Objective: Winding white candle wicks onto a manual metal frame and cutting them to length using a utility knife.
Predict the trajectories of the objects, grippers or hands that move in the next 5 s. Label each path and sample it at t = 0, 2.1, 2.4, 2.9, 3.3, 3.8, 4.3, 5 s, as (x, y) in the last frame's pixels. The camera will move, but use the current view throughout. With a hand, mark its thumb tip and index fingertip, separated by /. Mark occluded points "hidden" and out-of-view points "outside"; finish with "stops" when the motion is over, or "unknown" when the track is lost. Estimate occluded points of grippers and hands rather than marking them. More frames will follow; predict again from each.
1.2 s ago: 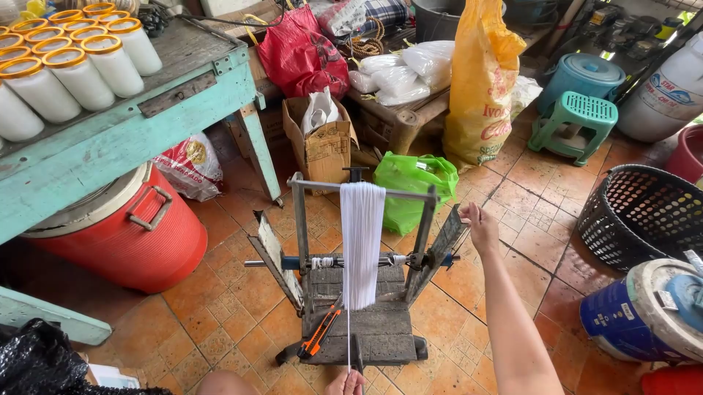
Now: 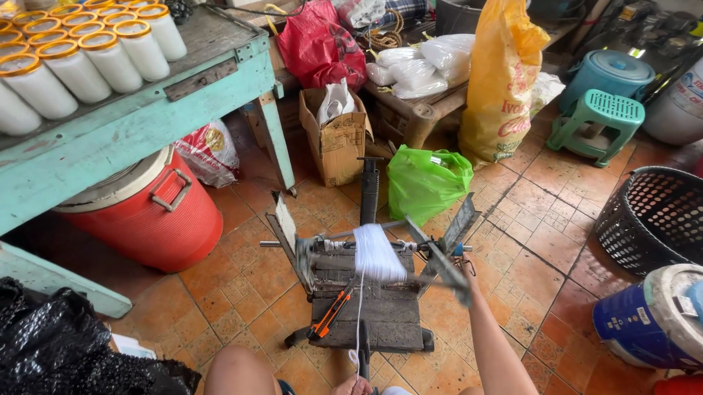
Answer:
metal winding frame: (379, 255) (381, 247) (374, 253) (376, 268) (377, 237) (371, 250) (377, 264) (370, 227)
white candle wick string: (376, 253) (377, 243) (372, 252) (375, 269) (373, 238) (372, 255) (374, 263) (370, 233)
thin white crank pull cord: hidden hidden (471, 289) (487, 242) (480, 216) (469, 257) (487, 277) (491, 239)
left hand: (363, 378)/(369, 391) (369, 376)/(377, 389) (370, 373)/(377, 388) (371, 363)/(378, 379) (370, 351)/(377, 367) (365, 358)/(373, 369) (367, 367)/(376, 381) (364, 355)/(373, 368)
right hand: (466, 254)/(457, 260) (466, 276)/(461, 274) (486, 316)/(474, 315) (506, 237)/(500, 224) (490, 196)/(486, 191) (471, 254)/(469, 259) (502, 287)/(498, 279) (515, 229)/(508, 229)

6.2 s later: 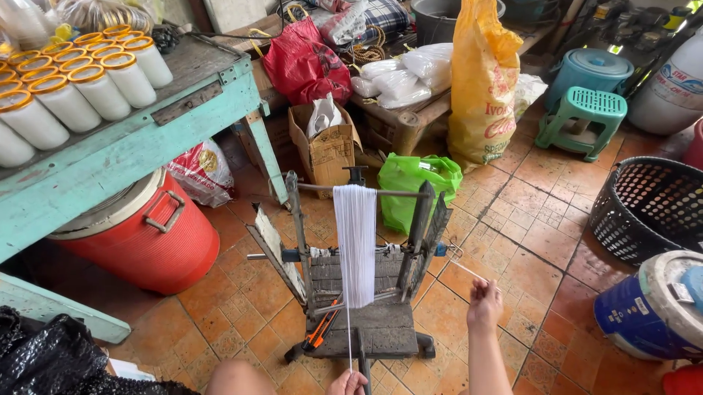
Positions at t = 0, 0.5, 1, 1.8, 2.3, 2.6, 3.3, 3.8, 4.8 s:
metal winding frame: (356, 244) (354, 270) (357, 248) (356, 265) (357, 259) (357, 245) (357, 237) (357, 245) (357, 244)
white candle wick string: (356, 246) (359, 273) (359, 270) (359, 265) (355, 260) (356, 245) (355, 238) (355, 244) (356, 245)
thin white crank pull cord: (468, 271) (462, 235) (464, 234) (463, 226) (470, 244) (463, 274) (455, 188) (470, 275) (468, 275)
right hand: (494, 280)/(488, 283) (472, 228)/(469, 230) (477, 229)/(478, 232) (475, 198)/(473, 206) (487, 246)/(483, 249) (486, 289)/(483, 293) (450, 196)/(447, 200) (484, 274)/(477, 276) (482, 276)/(479, 281)

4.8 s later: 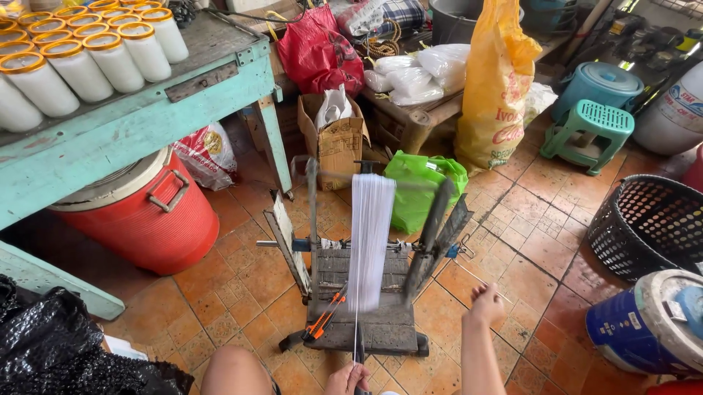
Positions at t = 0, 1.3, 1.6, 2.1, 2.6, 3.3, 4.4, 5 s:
metal winding frame: (368, 240) (370, 262) (371, 255) (368, 238) (370, 234) (369, 260) (369, 255) (366, 244)
white candle wick string: (369, 241) (369, 268) (370, 255) (368, 238) (370, 233) (369, 266) (367, 259) (366, 246)
thin white crank pull cord: (478, 280) (481, 271) (482, 224) (490, 269) (473, 214) (497, 272) (492, 279) (471, 237)
right hand: (492, 282)/(488, 286) (489, 266)/(481, 271) (485, 212)/(479, 217) (496, 266)/(490, 269) (479, 208)/(477, 225) (501, 268)/(495, 272) (495, 273)/(488, 283) (485, 226)/(481, 231)

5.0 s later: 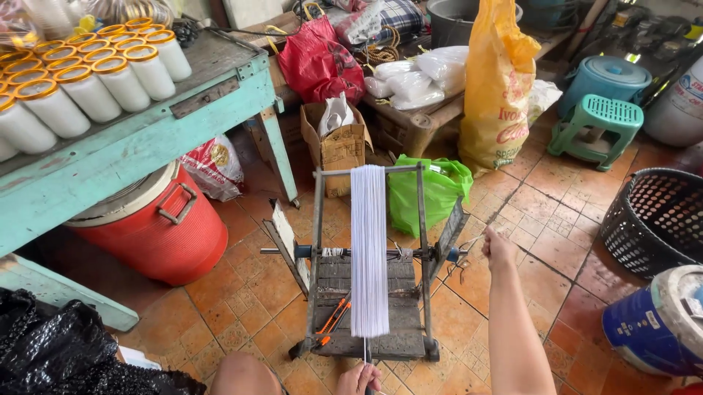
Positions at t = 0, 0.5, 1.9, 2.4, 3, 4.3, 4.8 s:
metal winding frame: (369, 249) (372, 265) (370, 252) (370, 249) (376, 267) (373, 255) (373, 264)
white candle wick string: (369, 251) (371, 270) (370, 256) (370, 252) (377, 265) (371, 258) (373, 270)
thin white crank pull cord: (475, 239) (484, 265) hidden (467, 249) (465, 278) (467, 248) (461, 275)
left hand: (369, 362)/(379, 376) (368, 369)/(378, 383) (364, 365)/(374, 380) (364, 371)/(373, 386) (363, 375)/(373, 389) (358, 372)/(368, 385) (362, 376)/(371, 387)
right hand: (488, 227)/(484, 233) (498, 256)/(492, 270) (489, 230)/(471, 226) (462, 250)/(456, 247) (458, 293)/(471, 277) (468, 247)/(463, 258) (455, 277)/(451, 272)

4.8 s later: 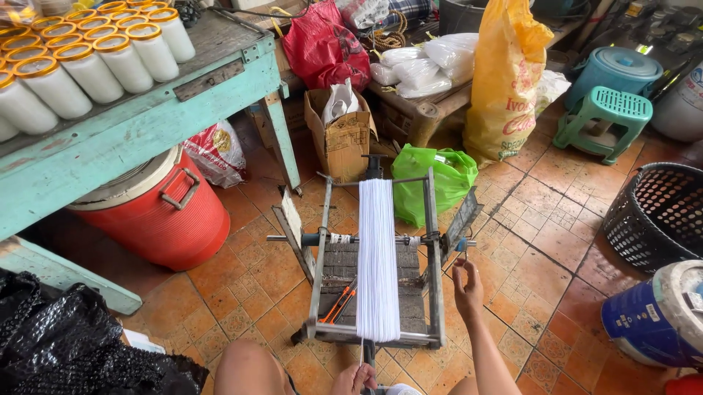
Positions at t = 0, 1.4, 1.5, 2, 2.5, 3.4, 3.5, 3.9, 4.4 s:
metal winding frame: (377, 253) (376, 246) (375, 238) (376, 234) (375, 248) (374, 241) (375, 252) (377, 238) (382, 239)
white candle wick string: (377, 259) (375, 249) (375, 240) (376, 236) (375, 251) (375, 242) (376, 251) (376, 240) (382, 239)
thin white crank pull cord: (466, 266) (469, 275) (466, 280) (476, 279) (506, 267) (485, 232) (478, 243) (504, 277) (495, 201)
right hand: (460, 268)/(455, 262) (466, 255)/(449, 255) (466, 261)/(449, 260) (485, 297)/(487, 277) (514, 269)/(504, 262) (494, 228)/(491, 234) (483, 242)/(480, 248) (517, 276)/(511, 282) (508, 194)/(499, 200)

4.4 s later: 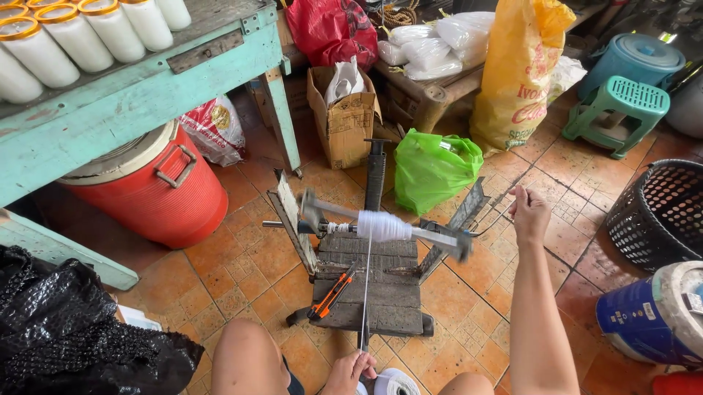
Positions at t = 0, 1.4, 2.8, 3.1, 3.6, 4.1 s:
metal winding frame: (383, 227) (381, 233) (379, 214) (381, 239) (383, 247) (383, 237)
white candle wick string: (383, 227) (379, 234) (378, 216) (381, 239) (384, 246) (382, 234)
thin white crank pull cord: (505, 194) (509, 262) (487, 203) (483, 240) (504, 218) (482, 243)
left hand: (366, 350)/(373, 365) (366, 342)/(374, 354) (365, 346)/(372, 359) (362, 345)/(370, 358) (360, 347)/(368, 362) (357, 341)/(365, 354)
right hand: (519, 188)/(509, 194) (541, 266)/(531, 274) (494, 188)/(489, 192) (491, 244)/(491, 247) (524, 196)/(516, 201) (486, 252)/(487, 253)

